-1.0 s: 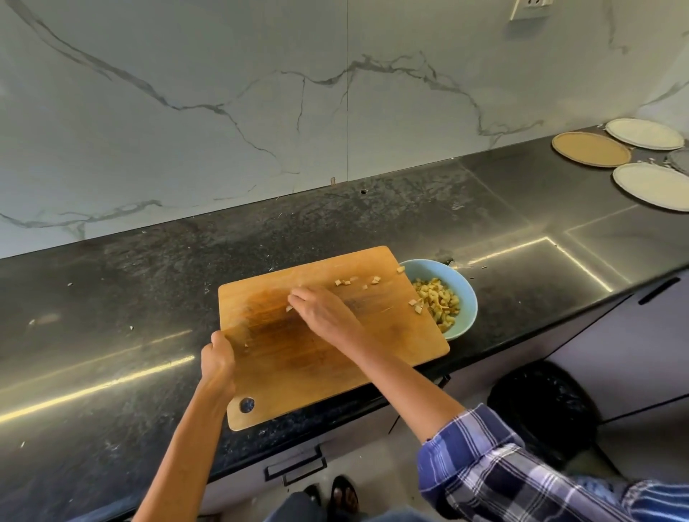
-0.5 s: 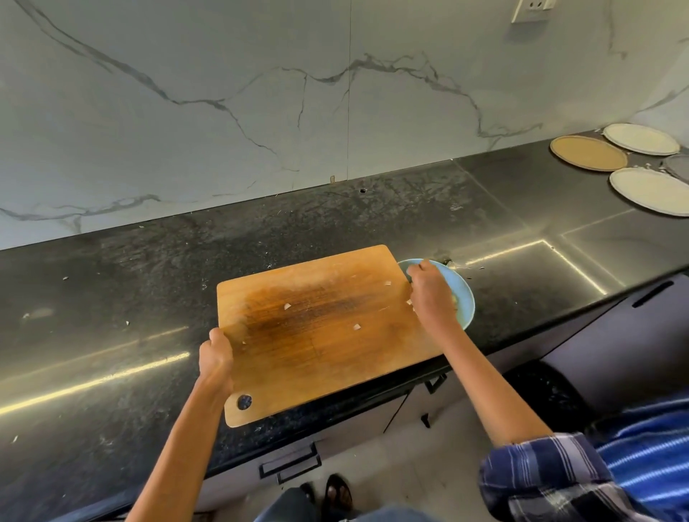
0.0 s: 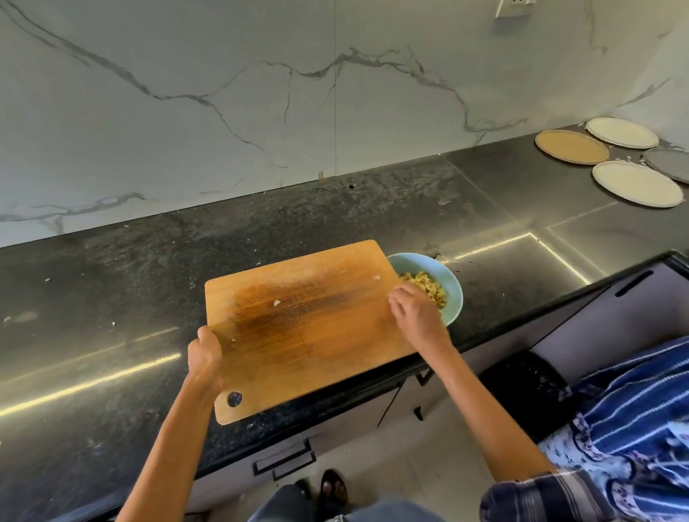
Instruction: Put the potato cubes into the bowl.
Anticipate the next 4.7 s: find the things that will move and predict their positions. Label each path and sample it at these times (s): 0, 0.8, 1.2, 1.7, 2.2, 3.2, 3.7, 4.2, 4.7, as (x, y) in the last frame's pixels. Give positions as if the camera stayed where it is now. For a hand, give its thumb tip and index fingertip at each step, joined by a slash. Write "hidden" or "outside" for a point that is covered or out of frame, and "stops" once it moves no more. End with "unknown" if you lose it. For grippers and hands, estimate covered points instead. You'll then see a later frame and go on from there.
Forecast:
wooden cutting board: (312, 327) (313, 330) (311, 331) (311, 331) (311, 331) (311, 329) (312, 329) (234, 335) (213, 338)
left hand: (202, 331)/(210, 338) (195, 333)/(205, 341) (195, 336)/(204, 343) (195, 335)/(205, 343) (195, 335)/(204, 343) (197, 333)/(204, 341) (197, 334)/(206, 342) (106, 353)/(128, 367) (105, 355)/(109, 361)
right hand: (394, 302)/(392, 306) (401, 276)/(392, 282) (395, 258)/(396, 263) (403, 287)/(393, 287) (359, 265)/(352, 270) (436, 285)/(423, 280) (428, 286)/(419, 289) (322, 288)/(328, 298) (301, 300)/(309, 307)

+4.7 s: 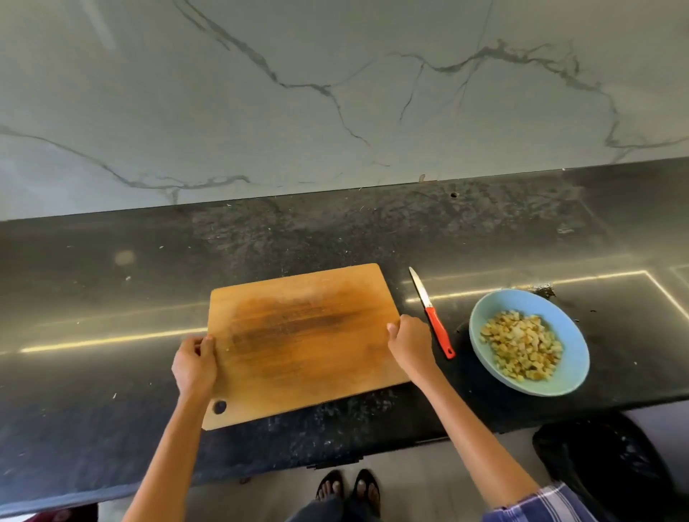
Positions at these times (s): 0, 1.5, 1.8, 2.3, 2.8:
light blue bowl: (529, 342) (529, 342) (529, 342) (522, 341) (494, 302)
potato cubes: (521, 344) (521, 344) (521, 344) (523, 344) (498, 306)
red-handled knife: (431, 312) (416, 306) stops
left hand: (205, 336)/(206, 341) (237, 332)/(228, 315) (311, 319)/(307, 297) (480, 338)/(470, 319) (455, 306)/(445, 290)
right hand: (391, 319)/(397, 327) (422, 319)/(419, 313) (431, 306)/(438, 305) (582, 370)/(585, 361) (540, 318)/(546, 309)

